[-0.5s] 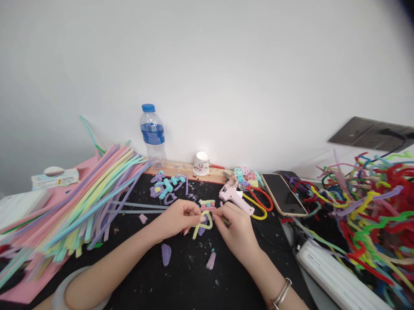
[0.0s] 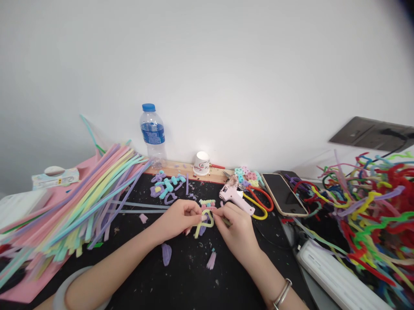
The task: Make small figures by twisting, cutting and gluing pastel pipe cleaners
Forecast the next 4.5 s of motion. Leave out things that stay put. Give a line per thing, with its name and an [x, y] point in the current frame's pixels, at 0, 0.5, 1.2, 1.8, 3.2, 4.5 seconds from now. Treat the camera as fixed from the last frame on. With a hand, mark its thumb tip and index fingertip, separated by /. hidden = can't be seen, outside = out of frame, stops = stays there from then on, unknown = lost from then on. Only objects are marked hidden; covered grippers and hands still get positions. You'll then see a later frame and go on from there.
pale yellow pipe cleaner: [205, 221] [205, 219] [206, 213] [208, 217] stops
left hand: [206, 217]/[201, 222] [205, 216]/[202, 218] [205, 211]/[203, 216] [208, 215]/[204, 219] [210, 220]/[212, 222] [210, 227]/[205, 223]
right hand: [216, 213]/[211, 218] [215, 214]/[209, 216] [218, 211]/[214, 209] [212, 214]/[212, 222] [217, 211]/[217, 221] [213, 213]/[217, 223]

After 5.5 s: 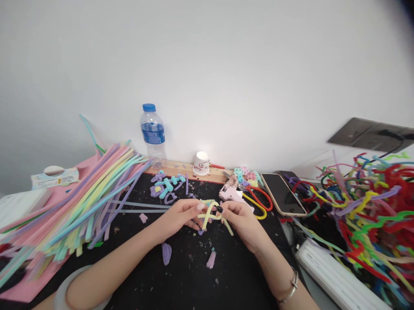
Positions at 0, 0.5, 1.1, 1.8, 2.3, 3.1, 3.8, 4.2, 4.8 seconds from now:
pale yellow pipe cleaner: [209, 215] [209, 217] [208, 217] [208, 217] [208, 217] [206, 222] [205, 224] [207, 224] [205, 219]
left hand: [206, 204]/[212, 212] [198, 195]/[191, 207] [197, 194]/[199, 206] [200, 200]/[200, 204] [195, 196]/[175, 205] [207, 220]/[211, 212] [208, 218]/[209, 215] [208, 217]/[207, 219] [206, 211]/[205, 215]
right hand: [218, 209]/[222, 219] [216, 210]/[221, 220] [216, 210]/[221, 221] [217, 209]/[222, 221] [216, 210]/[221, 220] [212, 215]/[215, 225] [211, 214]/[212, 224] [213, 215]/[212, 222] [217, 211]/[219, 219]

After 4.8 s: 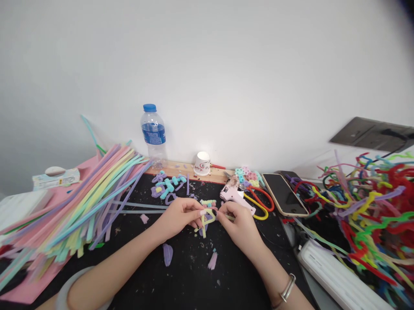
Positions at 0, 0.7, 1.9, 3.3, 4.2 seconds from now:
pale yellow pipe cleaner: [206, 220] [203, 205] [198, 197] [196, 196] [195, 195]
pink hot glue gun: [235, 195] [234, 197] [229, 204] stops
left hand: [207, 212]/[207, 216] [201, 200]/[201, 204] [195, 194]/[197, 197] [194, 192]/[195, 196] [193, 191]/[193, 194]
right hand: [218, 211]/[220, 220] [237, 205]/[241, 189] [221, 210]/[220, 212] [222, 209]/[229, 220] [223, 208]/[231, 220]

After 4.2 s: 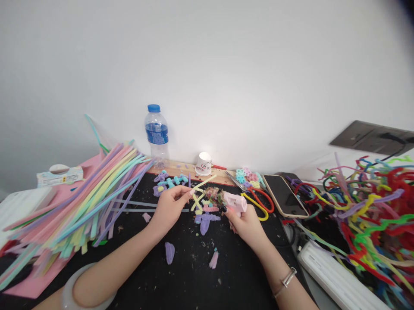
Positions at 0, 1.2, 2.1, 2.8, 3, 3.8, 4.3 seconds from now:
pale yellow pipe cleaner: [197, 195] [207, 206] [205, 207] [206, 205] [207, 204] [207, 204] [204, 200]
pink hot glue gun: [232, 202] [234, 194] stops
left hand: [195, 191]/[195, 194] [204, 203]/[206, 208] [201, 199]/[204, 203] [202, 197]/[202, 199] [202, 198]/[203, 198] [203, 199]/[203, 199] [199, 194]/[200, 195]
right hand: [224, 208]/[232, 220] [237, 200]/[234, 186] [216, 216]/[214, 225] [223, 204]/[225, 219] [225, 203]/[225, 218] [228, 198]/[225, 211] [240, 193]/[238, 204]

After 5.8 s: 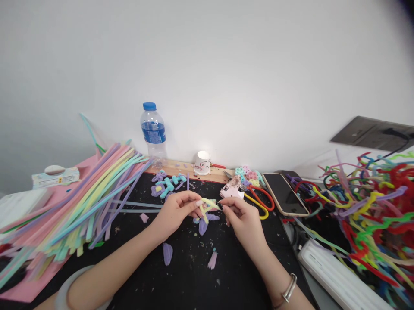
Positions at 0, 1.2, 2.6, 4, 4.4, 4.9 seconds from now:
pale yellow pipe cleaner: [207, 206] [207, 208] [209, 211] stops
left hand: [203, 202]/[204, 203] [203, 205]/[205, 207] [206, 211]/[209, 208] [208, 211]/[208, 212] stops
right hand: [223, 205]/[219, 205] [221, 210]/[213, 205] [223, 212]/[215, 211] [220, 214]/[213, 215] [219, 216]/[214, 211] [216, 217]/[212, 214]

